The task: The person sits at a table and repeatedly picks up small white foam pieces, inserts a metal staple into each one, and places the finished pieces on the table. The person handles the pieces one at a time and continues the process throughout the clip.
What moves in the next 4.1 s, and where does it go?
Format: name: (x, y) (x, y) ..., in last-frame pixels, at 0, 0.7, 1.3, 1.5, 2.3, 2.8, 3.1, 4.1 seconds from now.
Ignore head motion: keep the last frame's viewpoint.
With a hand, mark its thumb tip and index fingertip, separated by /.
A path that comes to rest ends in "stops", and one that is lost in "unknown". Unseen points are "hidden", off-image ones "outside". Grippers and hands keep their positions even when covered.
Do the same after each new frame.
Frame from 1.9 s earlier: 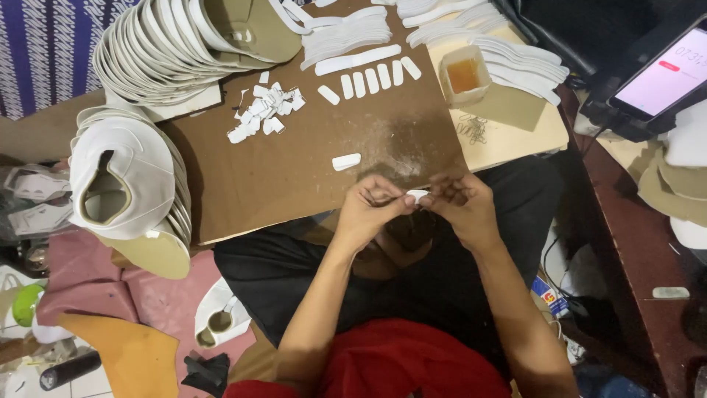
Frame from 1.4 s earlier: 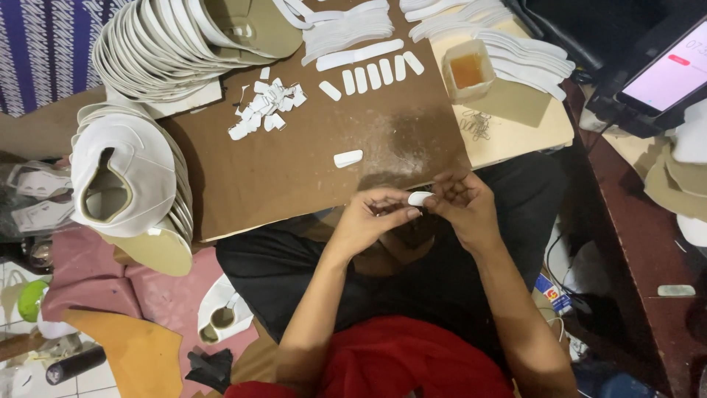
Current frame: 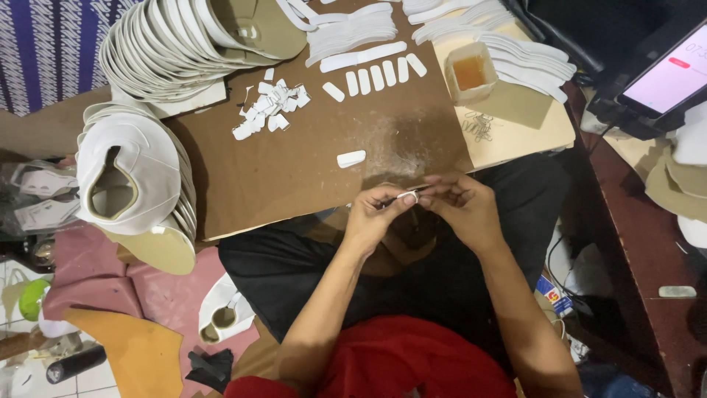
small white foam piece: (408, 196) (411, 196) (412, 204) (410, 212) (395, 192) (388, 193) (397, 196) (395, 196)
left hand: (416, 198)/(413, 197) (393, 187)/(406, 180) (412, 204)/(407, 191) (410, 201)/(405, 188) (390, 187)/(392, 182) (402, 195)/(397, 191) (401, 190)/(400, 186) (391, 189)/(390, 191)
right hand: (417, 201)/(425, 180) (426, 198)/(430, 184) (407, 212)/(419, 177) (405, 202)/(417, 186) (400, 190)/(409, 176) (402, 195)/(413, 184) (407, 194)/(421, 184) (399, 189)/(420, 183)

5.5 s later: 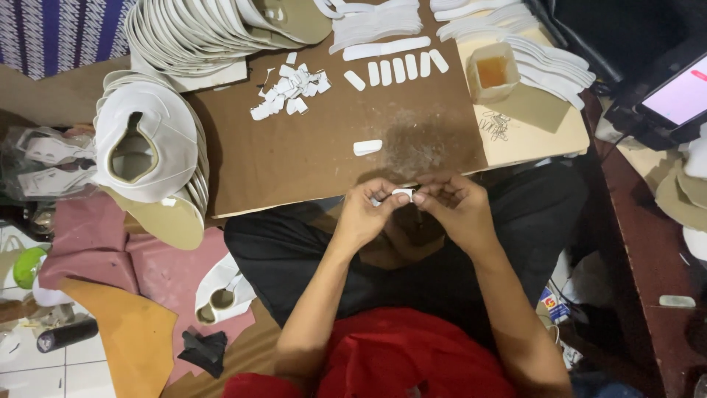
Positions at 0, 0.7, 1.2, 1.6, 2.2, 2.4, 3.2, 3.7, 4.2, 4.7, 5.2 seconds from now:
small white foam piece: (402, 193) (408, 185) (391, 176) (392, 175) (294, 100) hidden hidden hidden hidden hidden hidden
small white foam piece: (355, 81) (355, 81) (355, 81) (355, 81) (355, 81) (353, 77) (456, 158) (489, 156) (488, 155) (483, 145) (445, 162)
left hand: (409, 195)/(402, 195) (404, 185)/(404, 184) (405, 174)/(405, 178) (387, 170)/(386, 164) (301, 102)/(294, 106) (347, 87)/(351, 81) (460, 155)/(456, 138) (481, 126)/(480, 121) (483, 124)/(480, 120) (441, 124)/(437, 120) (427, 153)/(426, 148)
right hand: (412, 198)/(421, 183) (420, 185)/(431, 170) (400, 181)/(419, 175) (398, 176)/(414, 162) (423, 154)/(432, 149) (424, 156)/(432, 156) (460, 151)/(461, 149) (500, 151)/(499, 152) (500, 152)/(499, 152) (487, 144)/(492, 143) (446, 160)/(449, 158)

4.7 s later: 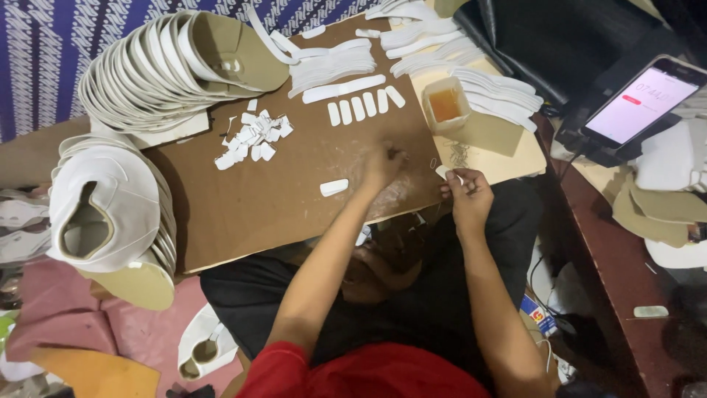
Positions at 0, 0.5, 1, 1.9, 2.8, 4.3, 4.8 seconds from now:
small white foam piece: (446, 174) (409, 196) (404, 204) (442, 180) (440, 185) (414, 194) (406, 190)
small metal staple loop: hidden (388, 196) (385, 204) (388, 192) (414, 177) (403, 192) (394, 189)
left hand: (405, 155)/(401, 151) (389, 192)/(387, 186) (390, 210)/(386, 196) (387, 190)/(387, 185) (414, 177)/(411, 171) (400, 196)/(399, 186) (392, 193)/(392, 187)
right hand: (449, 173)/(454, 171) (409, 195)/(413, 192) (400, 206)/(406, 197) (440, 178)/(449, 172) (439, 184)/(442, 179) (406, 195)/(413, 188) (397, 191)/(399, 183)

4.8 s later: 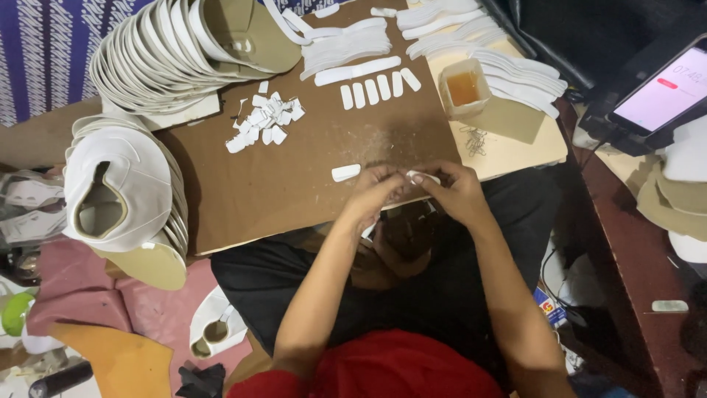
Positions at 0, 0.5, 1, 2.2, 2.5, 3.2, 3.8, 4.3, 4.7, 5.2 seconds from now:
small white foam piece: (422, 177) (420, 175) (415, 178) (410, 184) (408, 180) (398, 182) (396, 181) (403, 183) (408, 175) (413, 179)
right hand: (413, 178)/(415, 169) (403, 181)/(407, 159) (402, 182)/(408, 165) (396, 187)/(407, 169) (394, 185)/(407, 171) (391, 196)/(405, 171) (400, 183)/(414, 175) (410, 183)/(417, 177) (413, 182)/(424, 168) (420, 185)/(433, 165)

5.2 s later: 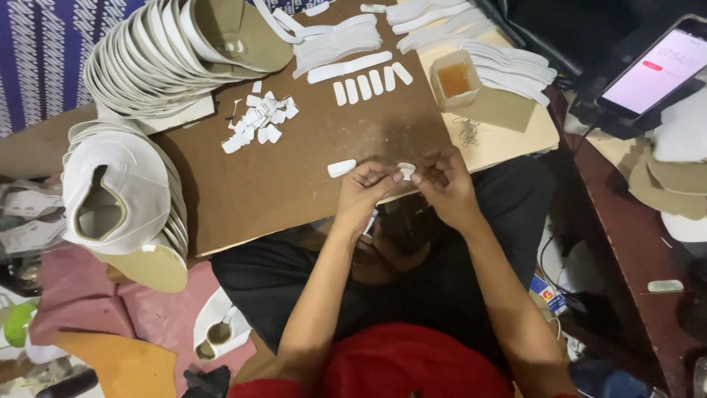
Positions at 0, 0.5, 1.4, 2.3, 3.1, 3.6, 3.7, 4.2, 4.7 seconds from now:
small white foam piece: (407, 170) (405, 182) (406, 192) (409, 193) (399, 192) (388, 191) (390, 190) (393, 189) (396, 189)
left hand: (405, 174)/(398, 167) (412, 185)/(407, 179) (405, 194)/(399, 188) (406, 200)/(401, 187) (399, 191)/(397, 189) (397, 191)/(396, 189) (402, 189)/(399, 189) (404, 190)/(399, 188) (391, 188)/(394, 191)
right hand: (414, 176)/(427, 156) (416, 189)/(424, 176) (415, 196)/(420, 188) (412, 198)/(424, 189) (408, 190)/(417, 186) (399, 198)/(408, 178) (401, 197)/(408, 179) (401, 196)/(408, 182) (404, 192)/(407, 182)

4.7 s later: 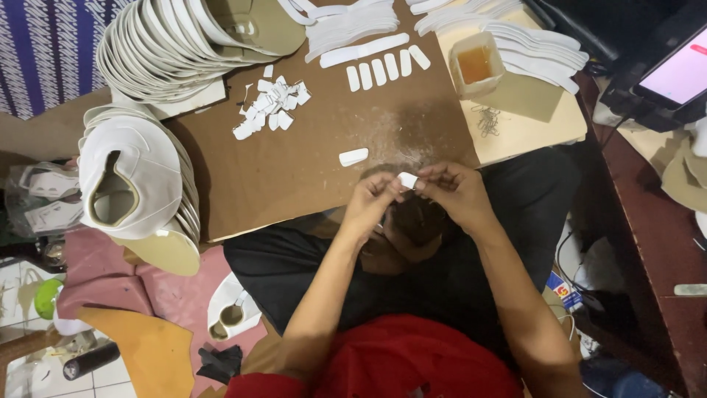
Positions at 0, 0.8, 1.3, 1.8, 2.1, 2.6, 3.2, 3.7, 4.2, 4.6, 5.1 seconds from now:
small white foam piece: (408, 180) (401, 177) (401, 166) (303, 110) (298, 122) stops
small white foam piece: (353, 78) (353, 78) (353, 78) (353, 78) (353, 78) (353, 78) (362, 94) (487, 149) (497, 148) stops
left hand: (402, 180)/(405, 183) (413, 177)/(407, 181) (401, 164)/(402, 168) (305, 115)/(299, 110) (270, 103)/(263, 104) (348, 77)/(348, 65) (367, 99)/(358, 88) (456, 127)/(448, 125) (470, 118)/(470, 115) (474, 123)/(473, 112) (470, 110)/(462, 114)
right hand: (416, 184)/(419, 174) (413, 181)/(416, 168) (408, 166)/(413, 151) (412, 142)/(418, 130) (415, 143)/(420, 137) (418, 144)/(421, 139) (428, 135)/(435, 129) (483, 148)/(487, 140) (499, 147)/(499, 146) stops

